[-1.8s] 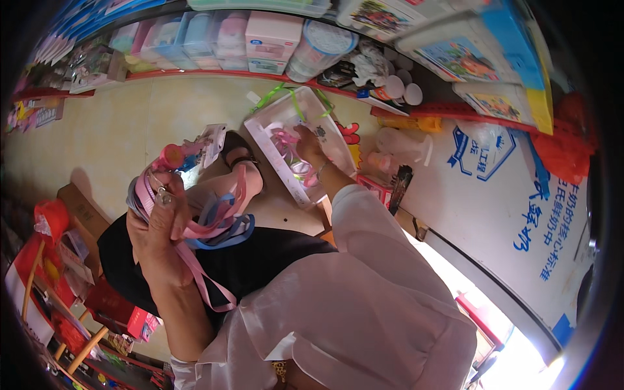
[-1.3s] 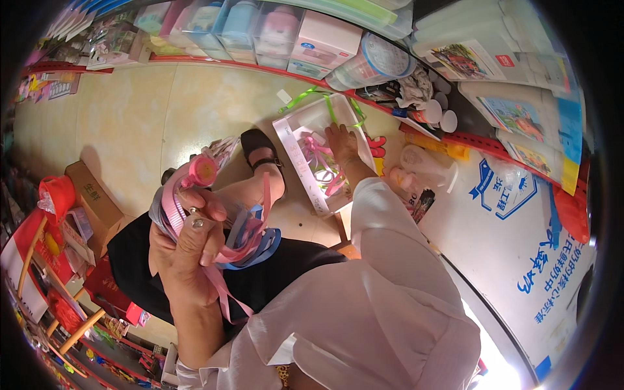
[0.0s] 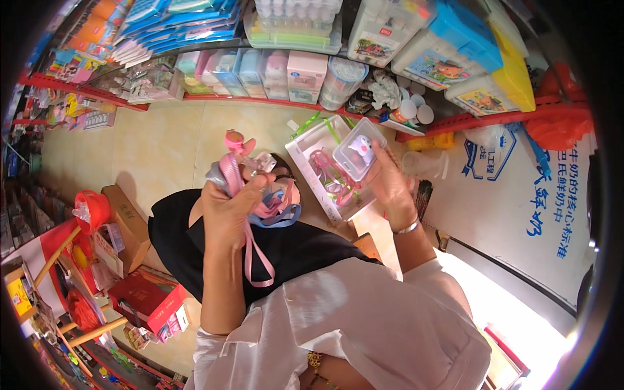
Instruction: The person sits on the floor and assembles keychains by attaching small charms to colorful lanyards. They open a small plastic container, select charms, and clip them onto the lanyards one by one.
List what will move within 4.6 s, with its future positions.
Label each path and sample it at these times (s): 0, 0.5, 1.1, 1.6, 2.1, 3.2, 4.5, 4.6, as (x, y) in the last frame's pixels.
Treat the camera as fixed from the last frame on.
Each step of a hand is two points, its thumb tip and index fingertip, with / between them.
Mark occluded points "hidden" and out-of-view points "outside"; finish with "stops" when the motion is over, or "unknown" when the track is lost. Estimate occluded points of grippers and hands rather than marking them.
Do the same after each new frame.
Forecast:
bunch of pink, blue and grey lanyards: (250, 187) (257, 173) (237, 182) (237, 177) (236, 176) (232, 175) (242, 179) (241, 178)
clear card holder with purple character: (359, 149) (341, 172) (315, 174) (316, 186) (297, 183) (299, 193) (296, 176) (296, 175)
left hand: (266, 175)/(249, 145) (284, 156)/(280, 151) (263, 167)/(261, 174) (267, 165)/(244, 134) (267, 166)/(248, 136) (260, 160)/(242, 133) (272, 172)/(260, 143) (274, 175)/(260, 143)
right hand: (373, 144)/(366, 137) (365, 175)/(365, 130) (332, 185)/(345, 163) (327, 198)/(331, 169) (313, 179)/(312, 166) (315, 191)/(311, 175) (314, 172)/(312, 152) (314, 171)/(312, 151)

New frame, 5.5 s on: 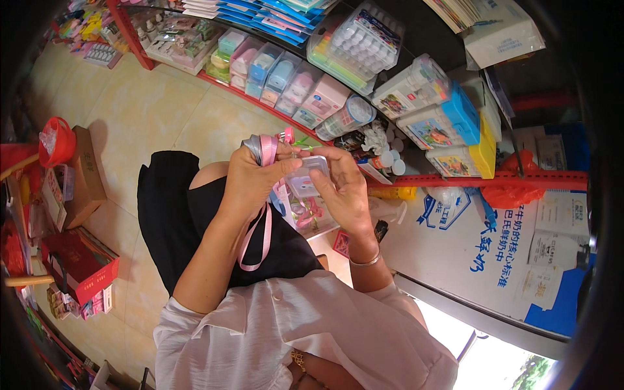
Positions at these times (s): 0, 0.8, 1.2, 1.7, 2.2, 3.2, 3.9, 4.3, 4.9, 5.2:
clear card holder with purple character: (308, 177) (302, 187) (299, 189) (303, 189) (296, 188) (290, 196) (294, 178) (292, 174) (295, 177) (297, 179)
right hand: (310, 173)/(319, 154) (303, 161)/(305, 152) (302, 157)/(307, 151) (304, 156)/(307, 149) (303, 161)/(309, 151) (301, 155)/(303, 150) (306, 160)/(312, 154) (309, 168)/(313, 164) (310, 162)/(315, 157) (308, 163)/(313, 158)

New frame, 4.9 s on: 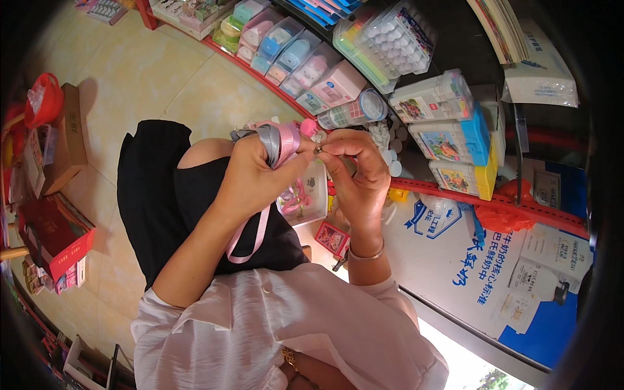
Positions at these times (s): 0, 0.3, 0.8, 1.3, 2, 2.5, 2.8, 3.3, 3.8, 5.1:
bunch of pink, blue and grey lanyards: (282, 147) (281, 148) (281, 151) (282, 144) (279, 181) (276, 175) (280, 162) (268, 150) (278, 148) (279, 144)
clear card holder with purple character: (305, 169) (306, 171) (308, 174) (327, 165) (367, 125) (309, 138) (296, 121) (290, 108) (292, 113) (291, 102)
green lanyard: hidden hidden hidden hidden (295, 194) (295, 194) (295, 194) (308, 170) (319, 182) (301, 164)
tangle of pink lanyards: (294, 198) (294, 198) (294, 198) (294, 198) (294, 198) (294, 198) (284, 179) (310, 183) (319, 183) (314, 196)
left hand: (311, 155)/(310, 150) (310, 159)/(309, 151) (311, 164)/(303, 162) (308, 142)/(314, 150) (293, 143)/(309, 158) (258, 116)/(285, 126) (236, 102)/(278, 99) (220, 91)/(250, 91) (229, 88)/(261, 89) (230, 85)/(261, 83)
right hand: (323, 155)/(331, 150) (319, 155)/(328, 151) (315, 162)/(320, 156) (368, 151)/(373, 143) (367, 110)/(369, 98) (321, 118)/(324, 109) (286, 182)/(283, 175) (317, 179)/(316, 175) (325, 199)/(326, 192) (319, 207)/(320, 201)

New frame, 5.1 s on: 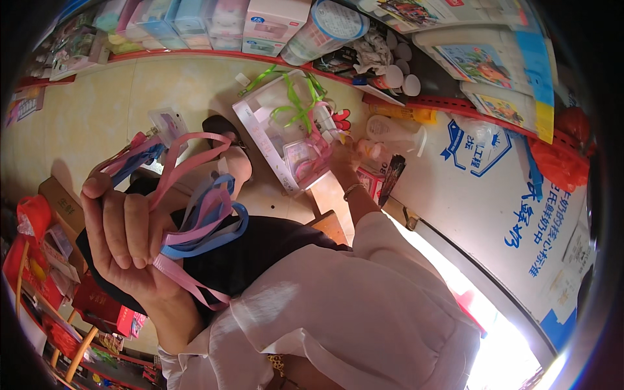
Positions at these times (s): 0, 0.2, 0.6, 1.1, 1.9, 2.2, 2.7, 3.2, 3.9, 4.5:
bunch of pink, blue and grey lanyards: (185, 207) (187, 202) (181, 196) (179, 180) (190, 214) (202, 228) (204, 219) (175, 212) (145, 209) (149, 208)
clear card holder with purple character: (169, 125) (173, 119) (166, 124) (161, 100) (158, 146) hidden hidden hidden hidden hidden
clear card holder with white dog: hidden hidden hidden (327, 122) (319, 144) (323, 163) (333, 186) (225, 179) (179, 168) (171, 151)
green lanyard: (297, 109) (297, 109) (297, 109) (300, 106) (303, 136) (282, 156) (264, 240) (276, 314) (253, 300) (232, 269)
tangle of pink lanyards: (317, 156) (297, 164) stops
left hand: (83, 193)/(91, 181) (85, 190)/(91, 179) (85, 190)/(95, 170) (88, 182)/(100, 161) (110, 169)/(132, 153) (151, 166)/(183, 151) (216, 170)/(233, 165) (197, 182)/(212, 153) (154, 173)/(162, 143) (165, 172)/(163, 140)
right hand: (336, 149)/(334, 142) (314, 145)/(312, 138) (298, 138)/(302, 126) (301, 126)/(303, 118) (322, 146)/(324, 141) (352, 165)/(347, 160) (364, 187)/(371, 198) (329, 206)/(307, 205) (298, 199)/(275, 203) (283, 196)/(260, 186)

